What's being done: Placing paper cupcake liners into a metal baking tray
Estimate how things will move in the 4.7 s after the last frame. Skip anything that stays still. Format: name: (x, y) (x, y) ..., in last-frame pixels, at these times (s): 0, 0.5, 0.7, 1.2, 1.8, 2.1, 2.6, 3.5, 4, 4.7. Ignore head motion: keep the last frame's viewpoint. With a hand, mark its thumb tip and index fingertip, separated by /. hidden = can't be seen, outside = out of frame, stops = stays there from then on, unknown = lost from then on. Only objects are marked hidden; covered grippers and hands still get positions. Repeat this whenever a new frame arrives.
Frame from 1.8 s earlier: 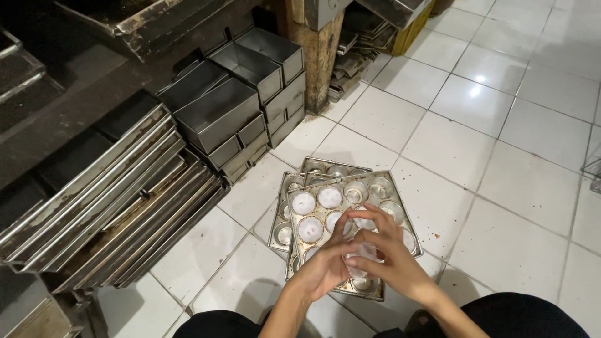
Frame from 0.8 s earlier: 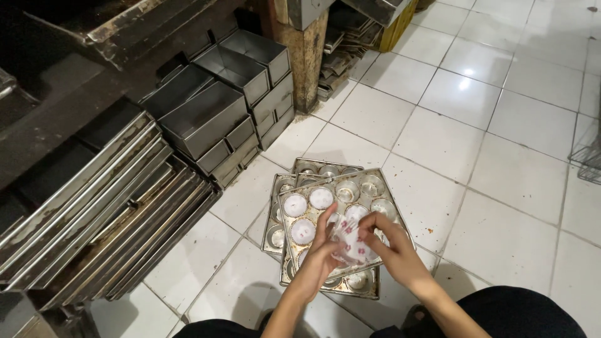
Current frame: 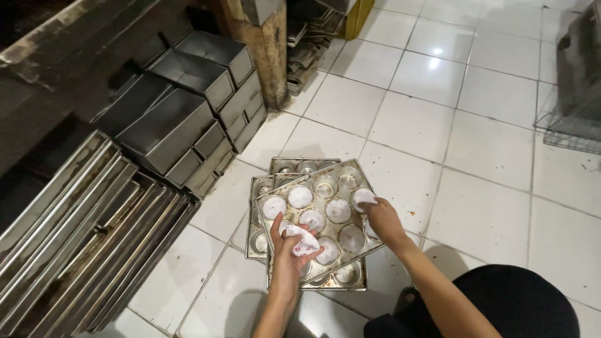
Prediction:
thin stack of paper liners: (302, 240) (314, 245) (324, 252) (322, 262) (330, 268) (324, 266) (311, 245) (310, 239) (314, 247) (295, 247)
left hand: (298, 239)/(281, 212) (303, 243)/(288, 208) (313, 246)/(296, 204) (319, 250)/(310, 205) (321, 262)/(325, 217) (319, 263)/(321, 215) (316, 252)/(302, 204) (320, 236)/(322, 221) (318, 236)/(320, 220) (284, 235)/(296, 226)
right hand: (370, 209)/(357, 206) (357, 208)/(353, 194) (326, 249)/(326, 247) (320, 268)/(320, 263) (318, 278)/(326, 270) (325, 267)/(321, 266) (328, 249)/(324, 250) (325, 245)/(336, 248) (333, 250)/(324, 237) (318, 273)/(303, 265)

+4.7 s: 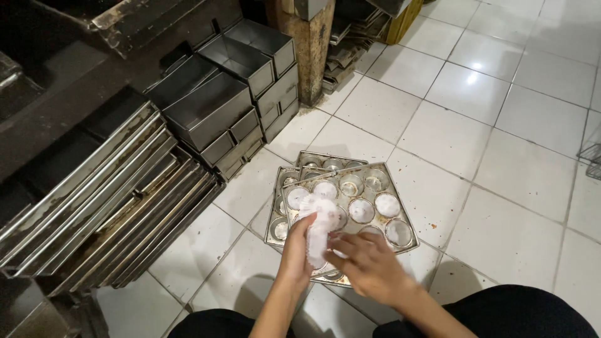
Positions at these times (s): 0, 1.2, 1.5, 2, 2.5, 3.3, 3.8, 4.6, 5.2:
thin stack of paper liners: (318, 233) (297, 216) (315, 217) (335, 238) (334, 244) (329, 240) (311, 234) (317, 234) (320, 223)
paper cupcake liner: hidden (354, 183) (348, 183) (348, 183) (348, 183) (348, 183) (348, 183) (346, 189) (350, 217)
paper cupcake liner: hidden hidden hidden hidden hidden (331, 225) (378, 175) (376, 180) (376, 180)
left hand: (310, 219)/(321, 214) (300, 227)/(299, 196) (302, 203)/(318, 193) (320, 210)/(335, 191) (326, 218)/(338, 194) (317, 223)/(329, 204) (307, 230)/(311, 225) (317, 231)/(306, 232) (322, 225)/(329, 220)
right hand: (339, 260)/(326, 250) (350, 202)/(348, 187) (346, 182)/(349, 180) (331, 234)/(325, 230) (330, 240)/(326, 231) (342, 225)/(332, 224) (379, 182)/(383, 185) (350, 204)/(351, 199) (357, 222)/(351, 220)

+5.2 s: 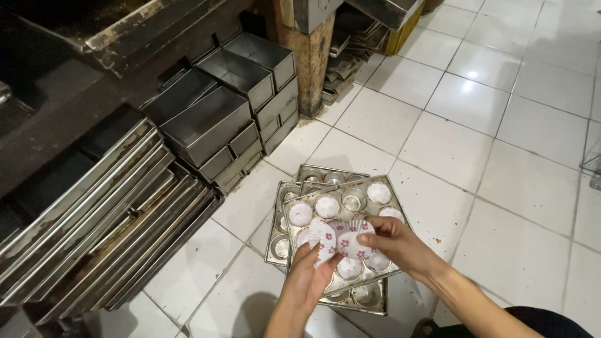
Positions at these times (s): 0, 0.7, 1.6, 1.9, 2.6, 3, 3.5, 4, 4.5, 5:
metal muffin tray: (347, 233) (347, 233) (376, 224) (557, 277) hidden hidden hidden hidden hidden hidden
thin stack of paper liners: (321, 241) (301, 237) (323, 213) (418, 217) outside hidden hidden hidden outside (538, 321)
paper cupcake liner: (355, 239) (358, 196) hidden hidden hidden hidden hidden hidden hidden hidden
left hand: (323, 244)/(330, 238) (301, 234)/(301, 243) (318, 213)/(317, 205) (410, 216)/(413, 212) unknown
right hand: (361, 242)/(354, 238) (365, 207)/(359, 204) (440, 221)/(442, 214) outside unknown

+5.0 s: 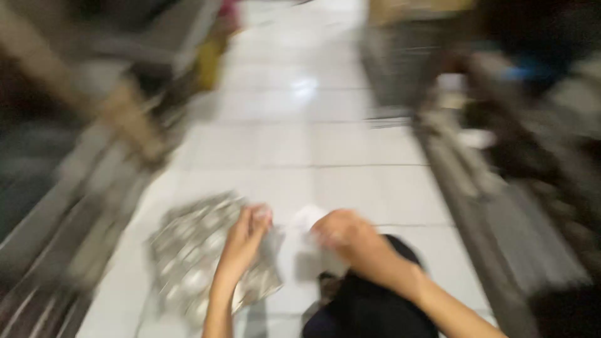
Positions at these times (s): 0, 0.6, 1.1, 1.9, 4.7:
stack of empty muffin trays: (208, 258) (208, 258) (232, 268) (332, 230) hidden
thin stack of paper liners: (310, 223) (281, 273) (330, 285) (413, 307) (413, 307)
left hand: (266, 221)/(266, 209) (136, 323)/(140, 317) (145, 281)/(154, 282) (268, 218)/(274, 224) (445, 192)/(457, 183)
right hand: (327, 242)/(326, 237) (270, 288)/(261, 283) (297, 237)/(295, 245) (331, 251)/(324, 266) outside

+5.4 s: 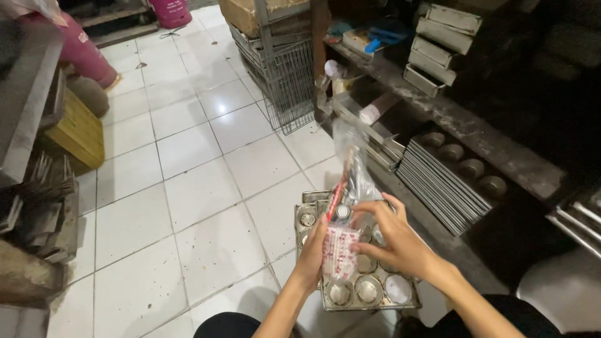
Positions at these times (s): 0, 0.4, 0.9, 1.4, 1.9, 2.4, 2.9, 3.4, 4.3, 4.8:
plastic sleeve of cupcake liners: (345, 211) (358, 233) (361, 227) (394, 232) (351, 216) (508, 130) outside outside hidden hidden
stack of floral paper liners: hidden hidden hidden hidden (426, 256) (496, 230) hidden hidden (320, 243) (325, 250)
left hand: (325, 218)/(343, 211) (335, 227)/(345, 223) (332, 232)/(350, 242) (336, 230)/(340, 207) (347, 233)/(351, 220) (346, 231)/(328, 188) (332, 221)/(306, 199) (362, 237)/(372, 222) (314, 238)/(319, 227) (330, 235)/(342, 243)
right hand: (353, 249)/(354, 215) (362, 253)/(364, 248) (358, 268)/(359, 266) (358, 256)/(352, 251) (408, 225)/(393, 213) (475, 195)/(495, 151) outside unknown

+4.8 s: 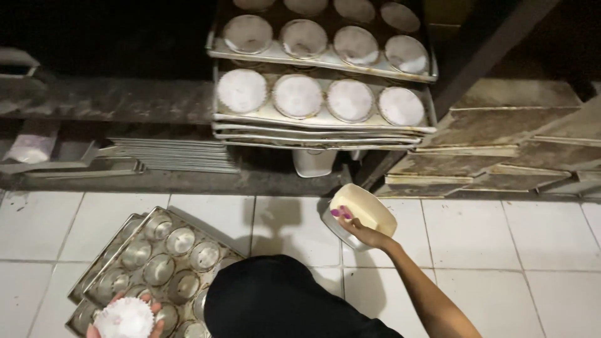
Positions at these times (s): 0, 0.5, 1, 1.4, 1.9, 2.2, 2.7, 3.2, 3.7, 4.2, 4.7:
stack of floral paper liners: (124, 320) (109, 320) (107, 327) outside outside outside outside outside (148, 337) outside outside
paper cupcake liner: hidden hidden hidden hidden hidden (150, 262) (211, 293) (206, 300) (200, 308) (193, 317) (193, 317)
paper cupcake liner: hidden hidden hidden hidden hidden hidden hidden hidden hidden (168, 261) (168, 297)
left hand: (114, 302)/(135, 293) (74, 322)/(124, 294) outside/(96, 295) outside/(79, 326) outside/(100, 325) outside/(110, 330) outside/(117, 327) outside/(137, 316) (110, 336)/(141, 312) outside/(125, 330) outside/(128, 330)
right hand: (342, 226)/(347, 220) (352, 201)/(347, 212) outside/(112, 322) outside outside (163, 284)/(156, 275) (208, 294)/(201, 295) outside outside/(138, 329) (176, 276)/(170, 257) (162, 304)/(157, 298)

